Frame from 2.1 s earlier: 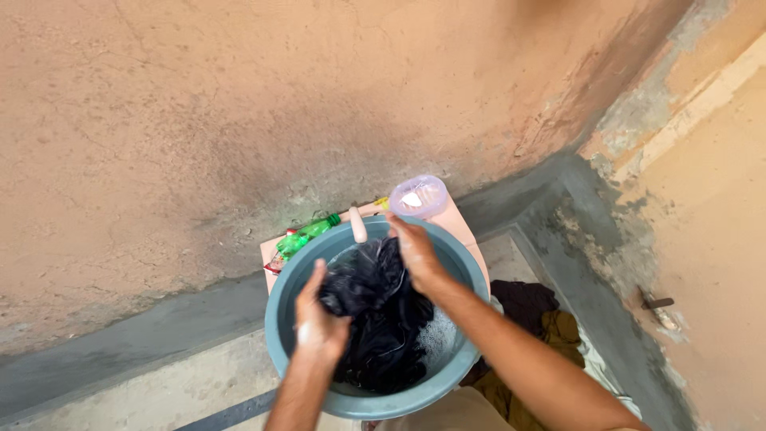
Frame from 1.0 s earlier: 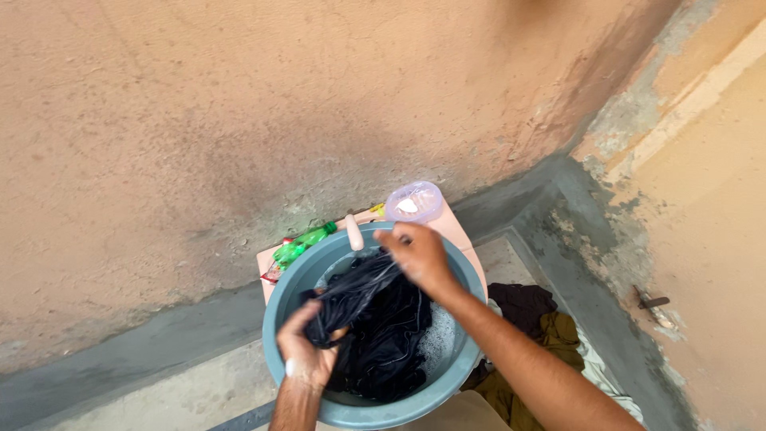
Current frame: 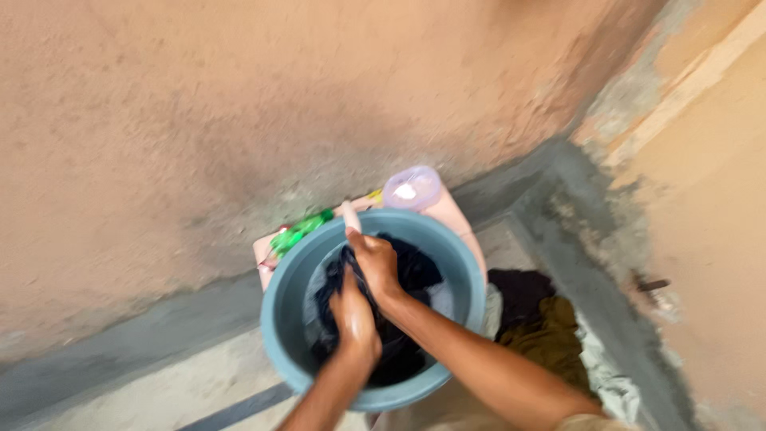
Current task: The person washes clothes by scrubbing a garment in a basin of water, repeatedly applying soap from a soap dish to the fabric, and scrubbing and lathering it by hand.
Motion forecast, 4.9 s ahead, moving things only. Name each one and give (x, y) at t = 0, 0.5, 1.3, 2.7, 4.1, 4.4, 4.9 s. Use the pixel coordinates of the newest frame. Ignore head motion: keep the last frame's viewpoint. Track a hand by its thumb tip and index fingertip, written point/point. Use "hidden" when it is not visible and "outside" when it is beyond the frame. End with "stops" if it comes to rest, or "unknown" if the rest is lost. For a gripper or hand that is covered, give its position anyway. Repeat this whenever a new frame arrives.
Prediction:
dark navy garment: (381, 317) (390, 311) (367, 321) (378, 309) (388, 308) (356, 321) (370, 326)
left hand: (350, 274)/(359, 268) (343, 275)/(359, 282) (303, 286)/(307, 301) (339, 292)/(363, 290) (344, 277)/(355, 271) (275, 297)/(292, 284) (328, 325)/(312, 313)
right hand: (325, 283)/(327, 299) (345, 257)/(348, 277) (375, 211)/(374, 235) (385, 231)/(379, 236) (330, 275)/(345, 296) (383, 228)/(381, 258) (377, 240)/(374, 263)

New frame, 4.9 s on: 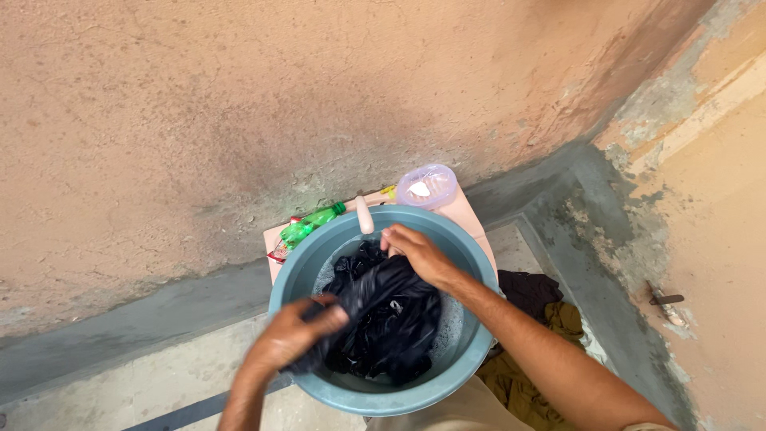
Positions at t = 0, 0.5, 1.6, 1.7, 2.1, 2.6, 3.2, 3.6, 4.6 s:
small white soap bar: (419, 189) (419, 189) (419, 189) (419, 189) (409, 199) (407, 198) hidden hidden (392, 278)
left hand: (335, 311)/(319, 298) (301, 280)/(307, 279) (322, 283)/(336, 274) (307, 292)/(324, 279) (323, 306)/(341, 303) (341, 316)/(360, 311) (345, 314)/(355, 299) (379, 340)/(388, 304) (362, 373)/(376, 333)
right hand: (388, 228)/(383, 251) (355, 249)/(348, 265) (379, 219)/(381, 237) (396, 213)/(401, 221) (411, 210)/(406, 198) (411, 208)/(405, 197) (386, 273)/(371, 266) (374, 294)/(354, 271) (389, 265)/(385, 250)

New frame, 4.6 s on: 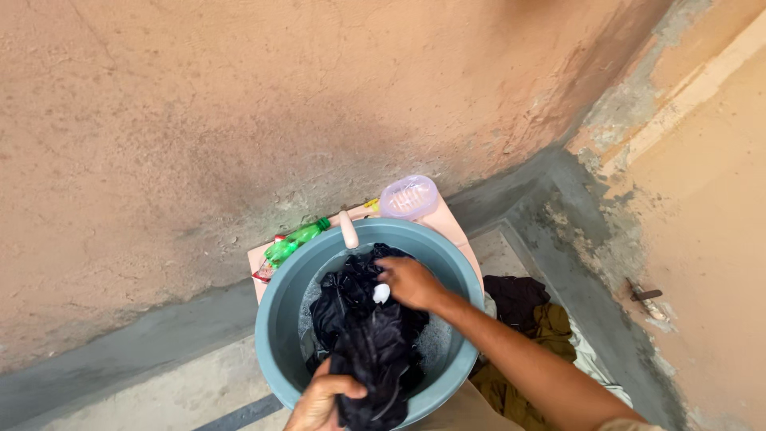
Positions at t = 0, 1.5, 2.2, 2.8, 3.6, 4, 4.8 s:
dark navy garment: (369, 335) (370, 328) (364, 340) (371, 319) (365, 341) (374, 338) (372, 333)
small white soap bar: (381, 292) hidden hidden hidden hidden (385, 281) (388, 259)
left hand: (355, 391)/(368, 349) (357, 396)/(366, 343) (329, 362)/(336, 347) (337, 360)/(336, 335) (359, 378)/(360, 334) (363, 373)/(362, 335) (352, 361)/(344, 332)
right hand: (378, 277)/(373, 263) (344, 322)/(329, 309) (340, 305)/(350, 315) (321, 326)/(319, 323) (327, 291)/(317, 281) (326, 312)/(329, 314) (394, 265)/(388, 256)

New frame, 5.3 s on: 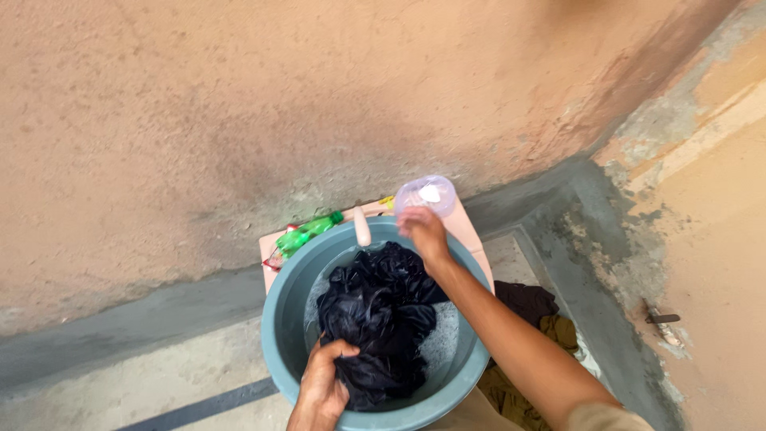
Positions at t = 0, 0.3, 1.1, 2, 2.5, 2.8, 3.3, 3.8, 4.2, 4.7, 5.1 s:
dark navy garment: (376, 326) (374, 324) (369, 316) (370, 320) (371, 321) (362, 329) (380, 326) (390, 318) (387, 321) (397, 307) (388, 306)
left hand: (351, 350)/(351, 323) (340, 330)/(344, 313) (319, 295)/(331, 298) (306, 277)/(316, 294) (353, 324)/(348, 309) (307, 306)/(316, 298) (334, 271)/(353, 280) (350, 280)/(360, 278) (343, 271)/(362, 278) (337, 280)/(350, 272) (344, 281)/(356, 275)
right hand: (406, 224)/(402, 217) (367, 281)/(364, 280) (354, 283)/(352, 305) (390, 228)/(388, 250) (374, 227)/(381, 250) (358, 248)/(382, 271) (332, 265)/(344, 289) (353, 254)/(361, 273) (345, 259)/(353, 277) (341, 257)/(362, 287) (346, 242)/(354, 269)

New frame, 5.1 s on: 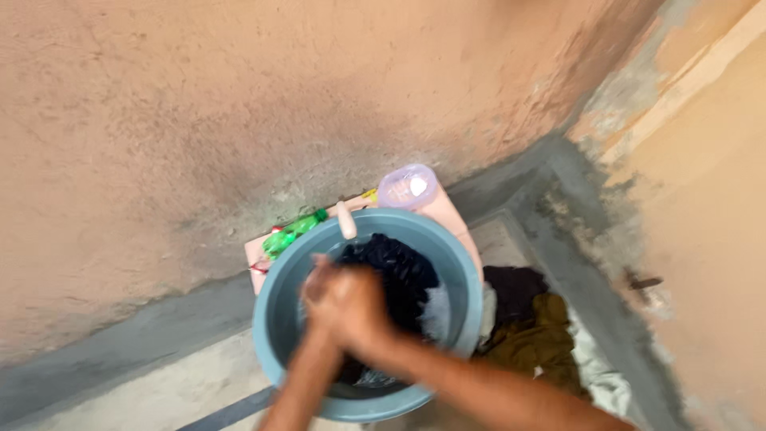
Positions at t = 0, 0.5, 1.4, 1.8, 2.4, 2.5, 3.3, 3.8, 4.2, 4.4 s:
dark navy garment: (385, 302) (383, 302) (358, 317) (373, 314) (375, 315) (375, 318) (380, 319) (363, 319) (354, 308) (372, 297)
left hand: (340, 280)/(352, 274) (350, 281)/(356, 283) (284, 280)/(310, 271) (323, 275)/(327, 274) (324, 273)/(335, 266) (339, 271)/(346, 264) (339, 274)/(346, 277) (296, 263)/(308, 270) (244, 251)/(253, 269) (274, 273)/(285, 281)
right hand: (338, 242)/(348, 267) (319, 304)/(316, 298) (355, 244)/(344, 272) (364, 246)/(354, 259) (347, 279)/(368, 297) (343, 267)/(356, 285) (347, 256)/(359, 282) (370, 240)/(351, 263) (393, 249)/(380, 276) (419, 215)/(407, 240)

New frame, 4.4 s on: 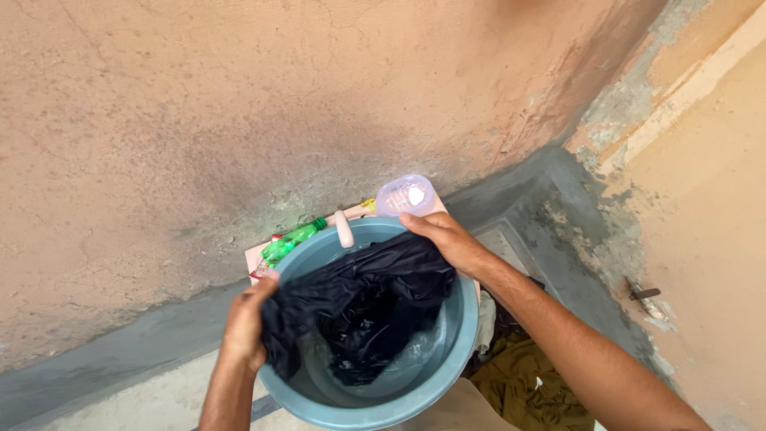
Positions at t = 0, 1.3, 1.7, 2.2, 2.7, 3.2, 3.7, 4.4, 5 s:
dark navy garment: (361, 299) (380, 308) (380, 312) (375, 319) (368, 317) (368, 321) (374, 324) (363, 321) (371, 325)
small white soap bar: (415, 195) hidden hidden (363, 269) hidden hidden hidden (393, 271) (372, 311)
left hand: (265, 276)/(276, 284) (362, 314)/(357, 280) (356, 308)/(344, 286) (359, 307)/(360, 284) (311, 299)/(357, 284) (278, 298)/(358, 285) (281, 300)/(364, 287) (351, 310)/(358, 303) (367, 341)/(368, 309)
right hand: (408, 218)/(397, 243) (407, 207)/(407, 200) (408, 208)/(406, 201) (362, 270)/(353, 261) (346, 302)/(334, 284) (342, 313)/(329, 293) (351, 269)/(341, 249) (393, 252)/(382, 249) (372, 259)/(364, 253)

